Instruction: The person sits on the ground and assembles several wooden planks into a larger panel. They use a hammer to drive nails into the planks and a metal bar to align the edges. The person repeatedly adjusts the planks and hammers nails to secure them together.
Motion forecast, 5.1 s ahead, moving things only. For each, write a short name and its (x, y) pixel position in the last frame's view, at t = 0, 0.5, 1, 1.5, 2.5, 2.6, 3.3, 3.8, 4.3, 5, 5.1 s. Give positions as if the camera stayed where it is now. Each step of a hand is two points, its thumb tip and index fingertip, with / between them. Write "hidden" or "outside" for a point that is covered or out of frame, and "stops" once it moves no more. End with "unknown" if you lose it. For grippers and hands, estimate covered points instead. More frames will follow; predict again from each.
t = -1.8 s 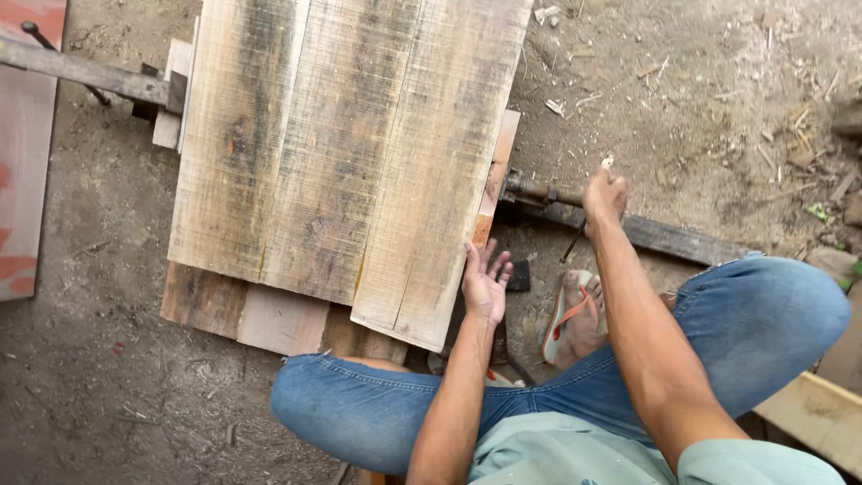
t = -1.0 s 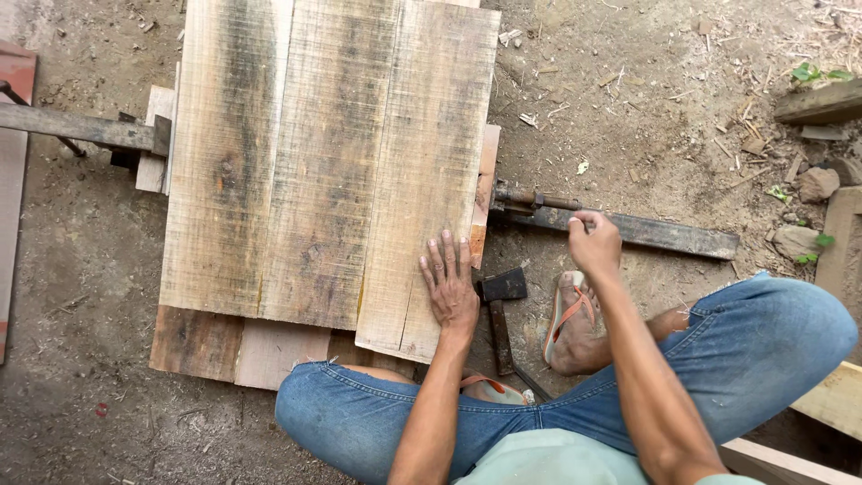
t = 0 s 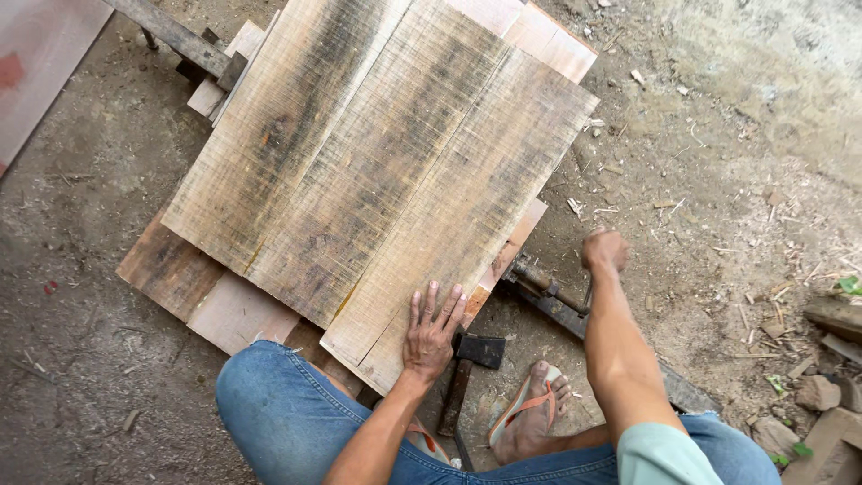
bar clamp's metal screw with T-handle: (582, 304) (588, 298) (584, 301) (581, 309) (590, 311) (593, 315) (582, 321) (583, 315) (584, 324) (581, 312) (578, 309)
left hand: (442, 326)/(464, 296) (445, 317)/(473, 286) (452, 319)/(479, 287) (441, 320)/(476, 289) (444, 326)/(470, 297) (440, 327)/(470, 298) (432, 338)/(459, 309) (432, 339)/(454, 303) (425, 351)/(457, 317) (429, 352)/(455, 313) (427, 345)/(455, 309)
right hand: (603, 217)/(602, 239) (582, 233)/(576, 260) (593, 298)/(572, 299) (593, 318)/(593, 312) (650, 290)/(624, 309) (644, 294)/(622, 317) (636, 271)/(613, 286) (638, 230)/(623, 250) (609, 242)/(609, 270) (585, 223)/(594, 245) (589, 216)/(594, 241)

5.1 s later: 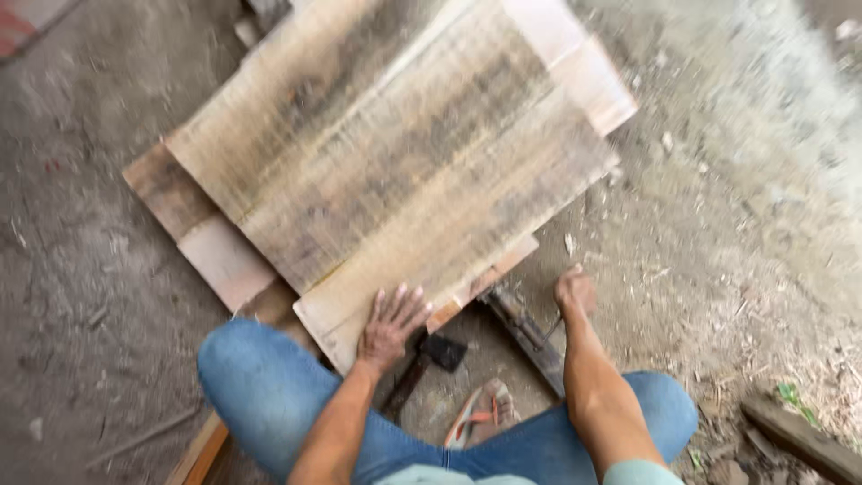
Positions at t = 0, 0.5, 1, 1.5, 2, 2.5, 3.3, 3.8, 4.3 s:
bar clamp's metal screw with T-handle: (544, 338) (548, 336) (549, 338) (549, 346) (530, 362) (511, 373) (517, 380) (524, 383) (521, 373)
left hand: (396, 330)/(431, 306) (399, 315)/(439, 292) (412, 318)/(443, 290) (417, 320)/(445, 293) (391, 336)/(420, 311) (398, 347)/(409, 316) (419, 350)/(435, 317) (426, 344)/(439, 315) (427, 337)/(440, 299)
right hand: (582, 257)/(580, 280) (568, 275)/(564, 291) (556, 288)/(557, 305) (556, 340)/(531, 339) (522, 365)/(508, 362) (515, 382)/(487, 394) (519, 386)/(496, 394) (507, 390)/(505, 398) (497, 386)/(503, 390)

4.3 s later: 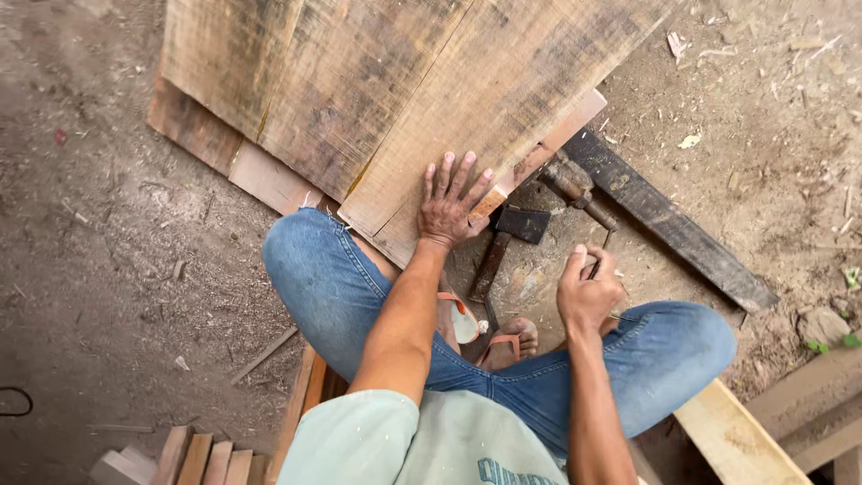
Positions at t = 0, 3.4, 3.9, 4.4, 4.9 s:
bar clamp's metal screw with T-handle: (610, 230) (599, 221) (603, 226) (620, 227) (625, 220)
left hand: (489, 217)/(493, 170) outside outside outside (673, 9)/outside
right hand: (583, 251)/(590, 253) (668, 109)/(644, 133) (673, 105)/(644, 139) (666, 135)/(653, 164) (657, 168)/(655, 161)

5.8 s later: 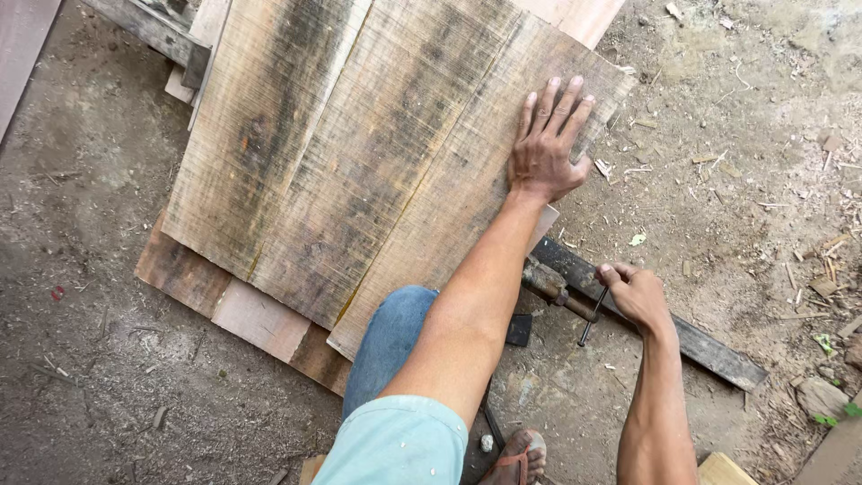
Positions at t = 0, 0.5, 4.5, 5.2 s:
left hand: (578, 145)/(593, 86) (571, 155)/(573, 104) unknown
right hand: (606, 272)/(600, 274) (587, 337)/(563, 339) (621, 219)/(607, 241) (610, 224)/(600, 246)

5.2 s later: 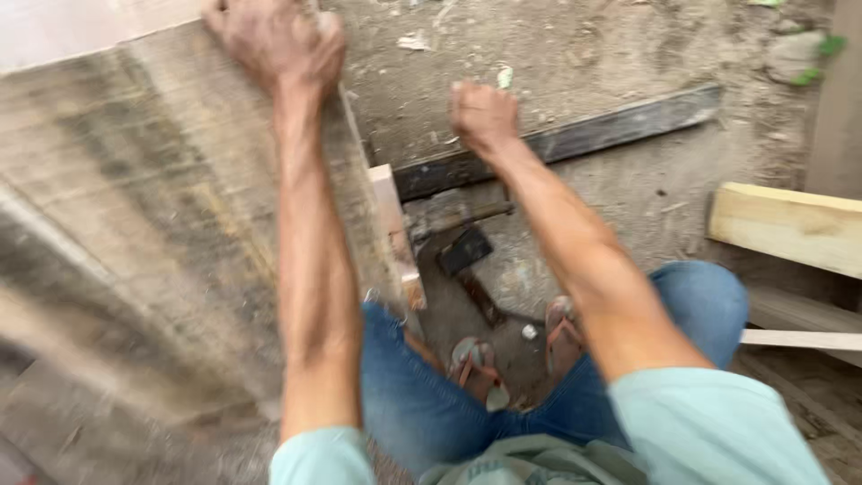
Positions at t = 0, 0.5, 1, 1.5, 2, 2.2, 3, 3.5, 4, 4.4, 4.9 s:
hatchet with wooden handle: (469, 271) (469, 271) (469, 271) (469, 271) (459, 257) (459, 258) hidden hidden (348, 339) (354, 340) (353, 351)
bar clamp's metal screw with T-handle: (508, 205) (506, 204) (511, 203) (494, 218) (476, 226) stops
left hand: (308, 15)/outside (304, 28)/(307, 18) (303, 8)/outside (357, 276)/(351, 269) (348, 364)/(349, 364) (346, 363)/(337, 377) (313, 379)/(322, 362) (317, 380)/(326, 359) (318, 378)/(330, 364) stops
right hand: (454, 90)/(466, 115) (447, 94)/(458, 121) (436, 87)/(447, 107) (461, 89)/(466, 103) (451, 298)/(465, 263) (450, 310)/(456, 285) (418, 298)/(406, 305) (472, 289)/(461, 291) (375, 363)/(376, 341) (374, 367)/(377, 340) (387, 373)/(396, 352)

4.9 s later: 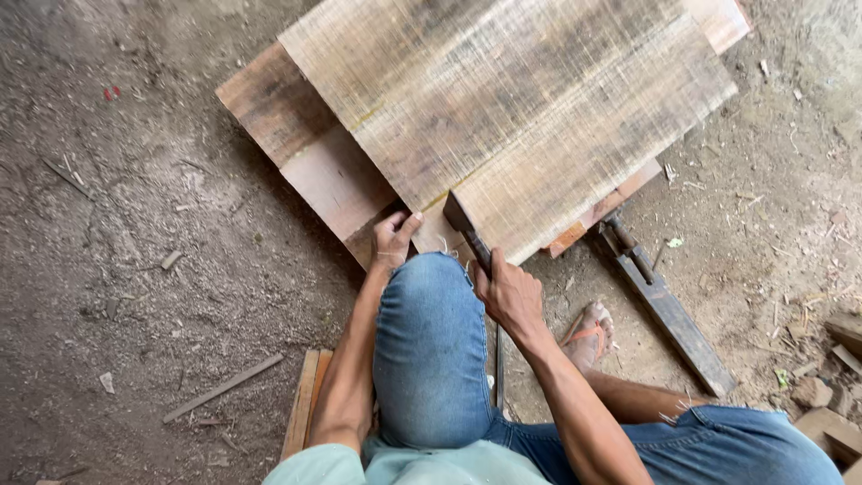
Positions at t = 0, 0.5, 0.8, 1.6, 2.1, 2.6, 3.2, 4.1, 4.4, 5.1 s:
hatchet with wooden handle: (469, 232) (476, 229) (466, 197) (501, 226) (499, 214) (535, 198) (471, 125) (722, 206) (745, 173) (706, 128)
left hand: (419, 214)/(419, 224) (417, 214)/(420, 224) (420, 211)/(420, 225) (422, 214)/(421, 230) (413, 202)/(416, 214) (356, 131)/(354, 140) (365, 114)/(360, 126) (380, 174)/(338, 167) (385, 186)/(347, 196) (420, 246)/(388, 262)
right hand: (475, 268)/(494, 267) (477, 262)/(496, 263) (475, 232)/(491, 235) (496, 260)/(514, 261) (493, 252)/(510, 249) (517, 239)/(529, 249) (463, 169)/(481, 177) (703, 216)/(693, 219) (733, 175)/(725, 182) (697, 158)/(681, 158)

